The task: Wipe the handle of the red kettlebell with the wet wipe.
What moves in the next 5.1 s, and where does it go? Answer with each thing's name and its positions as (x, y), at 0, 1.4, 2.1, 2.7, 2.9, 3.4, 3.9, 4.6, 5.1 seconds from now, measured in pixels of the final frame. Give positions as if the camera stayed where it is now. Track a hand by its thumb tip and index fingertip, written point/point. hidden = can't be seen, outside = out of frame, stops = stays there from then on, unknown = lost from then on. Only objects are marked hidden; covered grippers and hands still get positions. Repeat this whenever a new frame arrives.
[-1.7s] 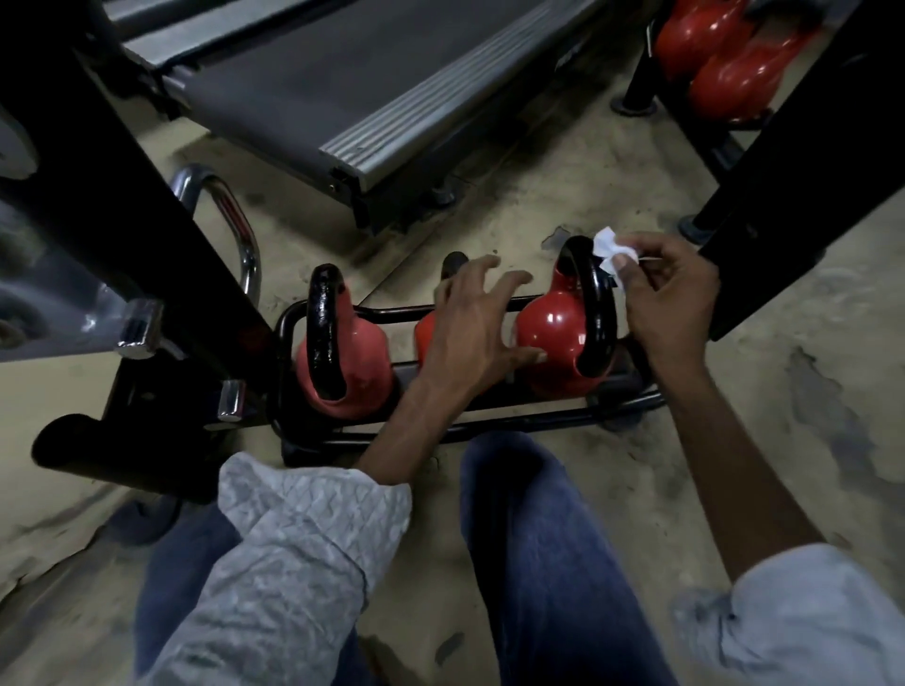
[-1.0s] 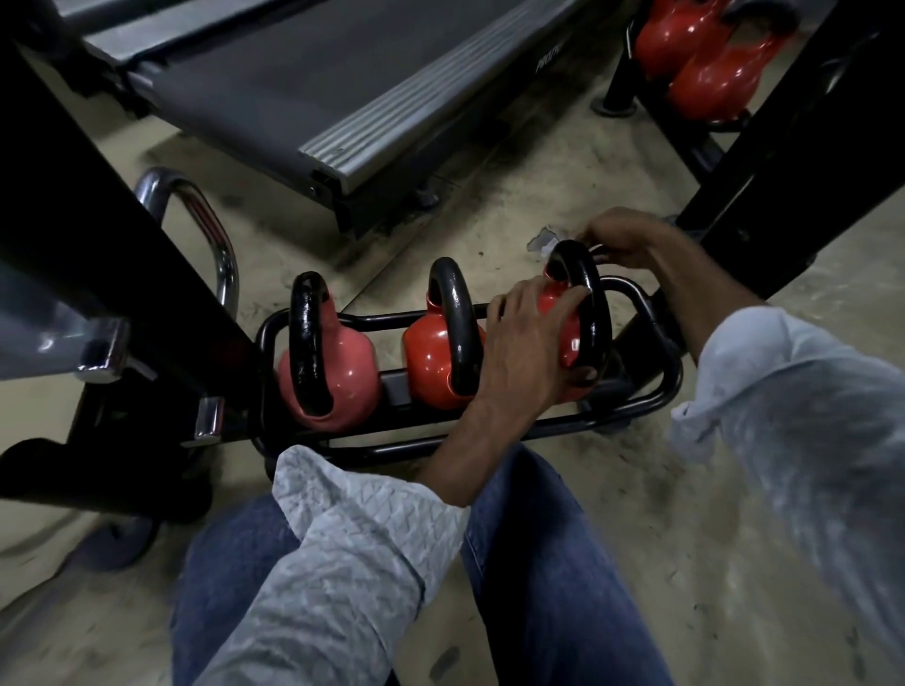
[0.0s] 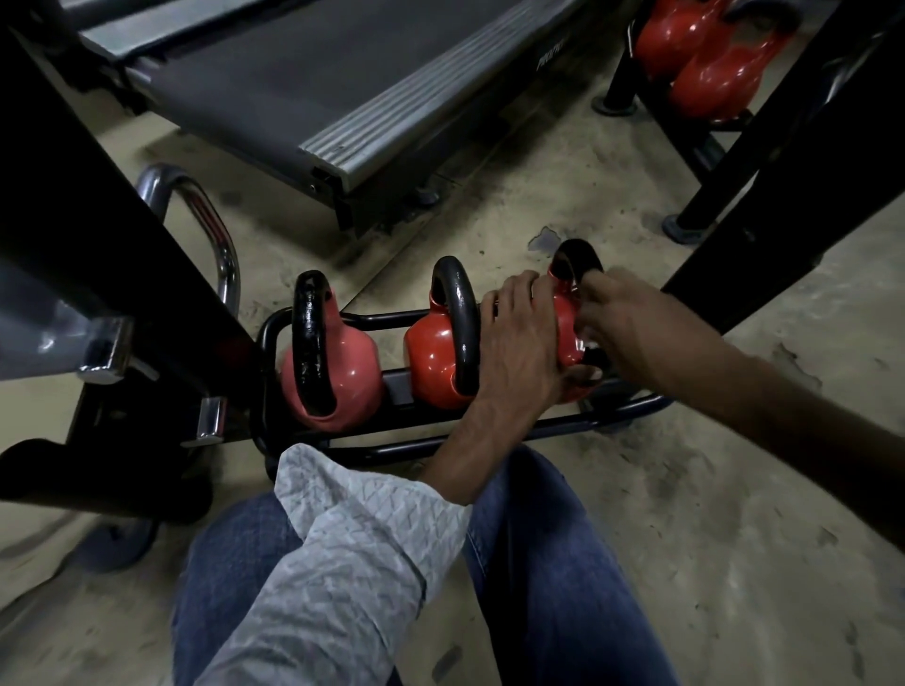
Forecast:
white wet wipe: hidden (587, 353) (620, 350) (578, 323) (576, 312) (598, 247) (567, 234) (575, 260) (552, 274)
left hand: (606, 369)/(546, 284) (573, 362)/(577, 266) (589, 388)/(579, 269) (590, 379)/(581, 269) (587, 379)/(579, 269) (594, 379)/(581, 269) (596, 379)/(582, 269) (598, 376)/(557, 268) (600, 372)/(534, 272)
right hand: (599, 351)/(589, 343) (594, 364)/(592, 361) (617, 347)/(611, 330) (610, 350)/(579, 336) (610, 341)/(584, 326) (594, 256)/(596, 247) (570, 243)/(577, 246) (588, 256)/(579, 251) (550, 266)/(546, 244)

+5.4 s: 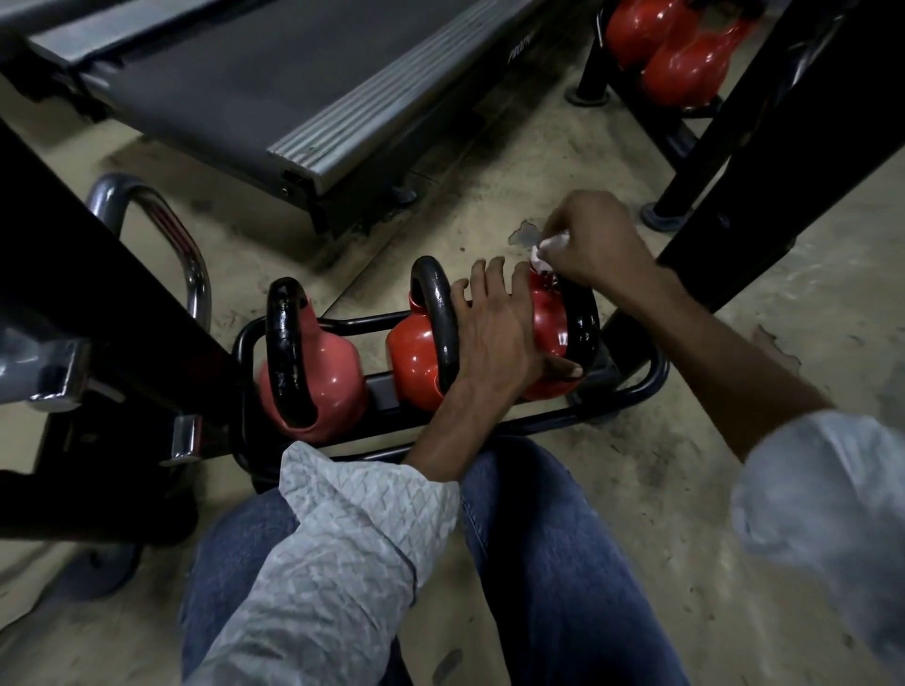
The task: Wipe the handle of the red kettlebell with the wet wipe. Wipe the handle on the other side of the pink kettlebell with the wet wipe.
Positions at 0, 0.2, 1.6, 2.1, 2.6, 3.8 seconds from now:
white wet wipe: (546, 252) (572, 316) (535, 238) (545, 251) (596, 362) hidden
left hand: (584, 367)/(519, 263) (564, 351)/(537, 251) (584, 367)/(562, 257) (589, 365)/(527, 262) (586, 368)/(566, 258) unknown
right hand: (547, 253)/(543, 250) (566, 319)/(567, 314) (564, 249)/(565, 243) (548, 239)/(542, 237) (602, 355)/(598, 347) unknown

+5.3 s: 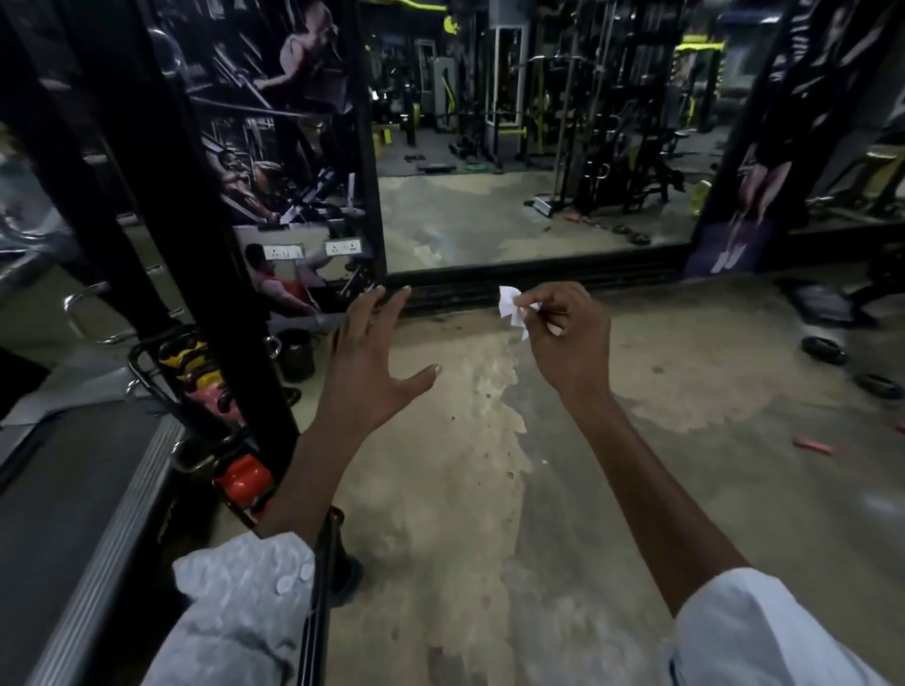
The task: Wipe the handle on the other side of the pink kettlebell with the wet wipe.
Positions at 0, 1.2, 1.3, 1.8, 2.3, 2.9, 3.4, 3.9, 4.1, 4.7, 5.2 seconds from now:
white wet wipe: (512, 307) (257, 225) (241, 236) (197, 296) (227, 354) (237, 388) (216, 411) (216, 413) (228, 392) (262, 367) (274, 372)
left hand: (438, 366)/(405, 288) (275, 264)/(232, 238) (266, 269)/(219, 250) (267, 322)/(228, 333) (281, 364)/(249, 376) (280, 377)/(253, 386) (274, 373)/(245, 382) (275, 374)/(244, 382) (276, 375)/(244, 381) (273, 377)/(237, 384) (281, 383)/(236, 382)
right hand: (533, 313)/(523, 304) (262, 226)/(258, 219) (242, 234)/(240, 227) (199, 296)/(196, 290) (222, 350)/(216, 354) (235, 384)/(237, 388) (209, 406)/(213, 412) (209, 406)/(212, 412) (221, 389)/(223, 391) (257, 362)/(258, 370) (272, 373)/(272, 369)

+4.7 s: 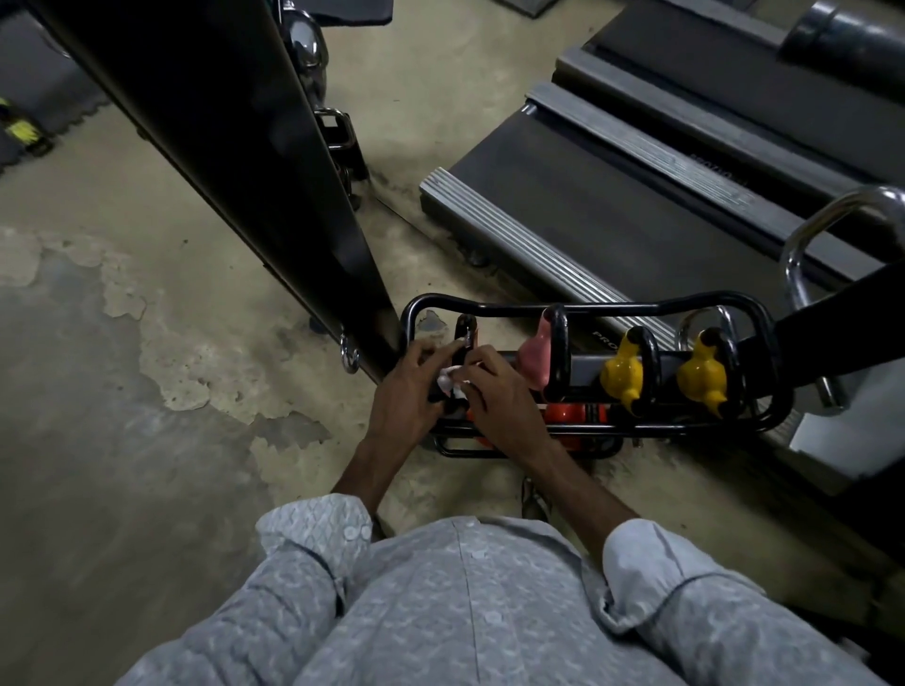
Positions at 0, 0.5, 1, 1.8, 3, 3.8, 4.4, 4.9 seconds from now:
white wet wipe: (448, 380) (463, 411) (472, 344) hidden (477, 387) (459, 311) (462, 326) (465, 339)
left hand: (456, 403)/(457, 339) (441, 409)/(459, 337) (456, 406)/(455, 335) (459, 409)/(457, 339) (461, 407)/(455, 335) (462, 404)/(454, 335) (469, 406)/(462, 336) (473, 400)/(440, 329)
right hand: (458, 376)/(454, 376) (467, 408)/(471, 411) (475, 343)/(477, 341) (471, 349)/(463, 347) (481, 388)/(474, 384) (460, 307)/(469, 316) (458, 314)/(461, 308) (477, 339)/(463, 332)

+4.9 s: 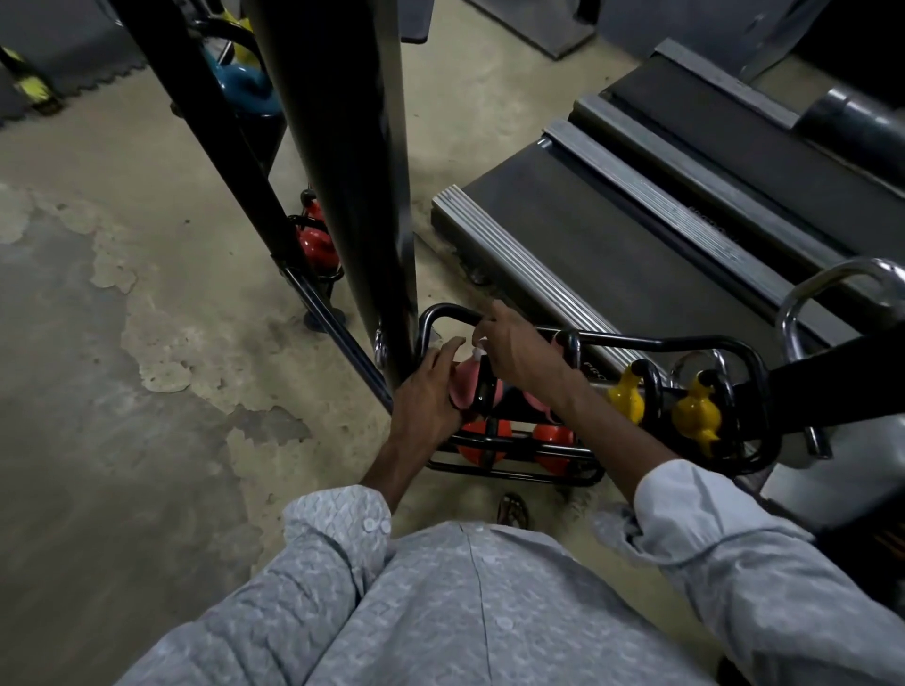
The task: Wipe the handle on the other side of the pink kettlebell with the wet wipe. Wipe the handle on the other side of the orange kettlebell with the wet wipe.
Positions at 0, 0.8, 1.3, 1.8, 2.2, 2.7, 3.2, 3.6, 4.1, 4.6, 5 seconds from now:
white wet wipe: (479, 351) (475, 403) (551, 374) (575, 357) (569, 336) (565, 339) (569, 356) (562, 399) (572, 412) (576, 329) (580, 334)
left hand: (484, 411)/(459, 337) (470, 403)/(491, 346) (482, 418)/(483, 347) (554, 424)/(564, 361) (563, 426)/(562, 368) (555, 424)/(563, 366) (566, 414)/(556, 354) (540, 412)/(568, 348) (550, 420)/(566, 351) (558, 418)/(562, 350) (560, 417)/(564, 350)
right hand: (492, 352)/(478, 344) (480, 430)/(470, 404) (556, 383)/(558, 370) (588, 364)/(577, 348) (582, 335)/(570, 331) (579, 334)/(568, 334) (579, 357)/(570, 354) (567, 414)/(559, 401) (571, 413)/(577, 409) (576, 336)/(576, 336) (571, 327)/(568, 341)

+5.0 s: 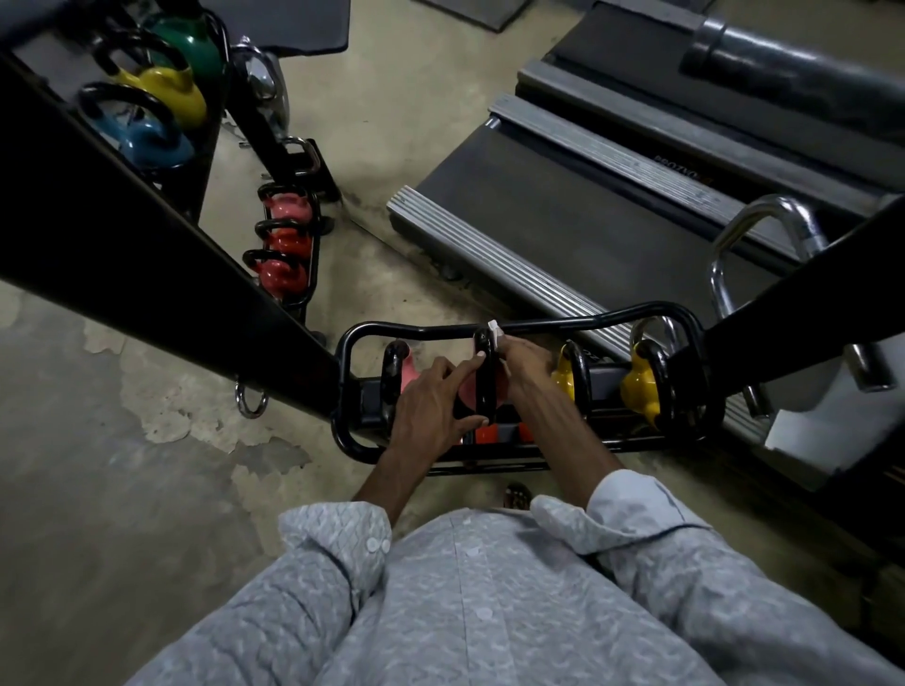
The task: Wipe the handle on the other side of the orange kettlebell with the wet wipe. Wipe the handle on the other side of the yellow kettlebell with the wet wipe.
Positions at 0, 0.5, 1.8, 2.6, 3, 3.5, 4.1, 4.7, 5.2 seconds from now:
white wet wipe: (495, 331) hidden (479, 326) (481, 364) (483, 385) (496, 418) (501, 400) (585, 355) (579, 355)
left hand: (482, 421)/(475, 352) (479, 422)/(470, 354) (481, 421)/(470, 354) (491, 397)/(455, 343) (479, 415)/(482, 340) (481, 423)/(482, 339) (483, 422)/(477, 342) (546, 430)/(540, 367) (573, 437)/(574, 382)
right hand: (484, 326)/(485, 340) (486, 363)/(480, 364) (479, 321)/(486, 329) (493, 363)/(486, 364) (484, 411)/(479, 396) (499, 419)/(500, 412) (495, 400)/(493, 394) (595, 356)/(592, 350) (590, 353)/(580, 356)

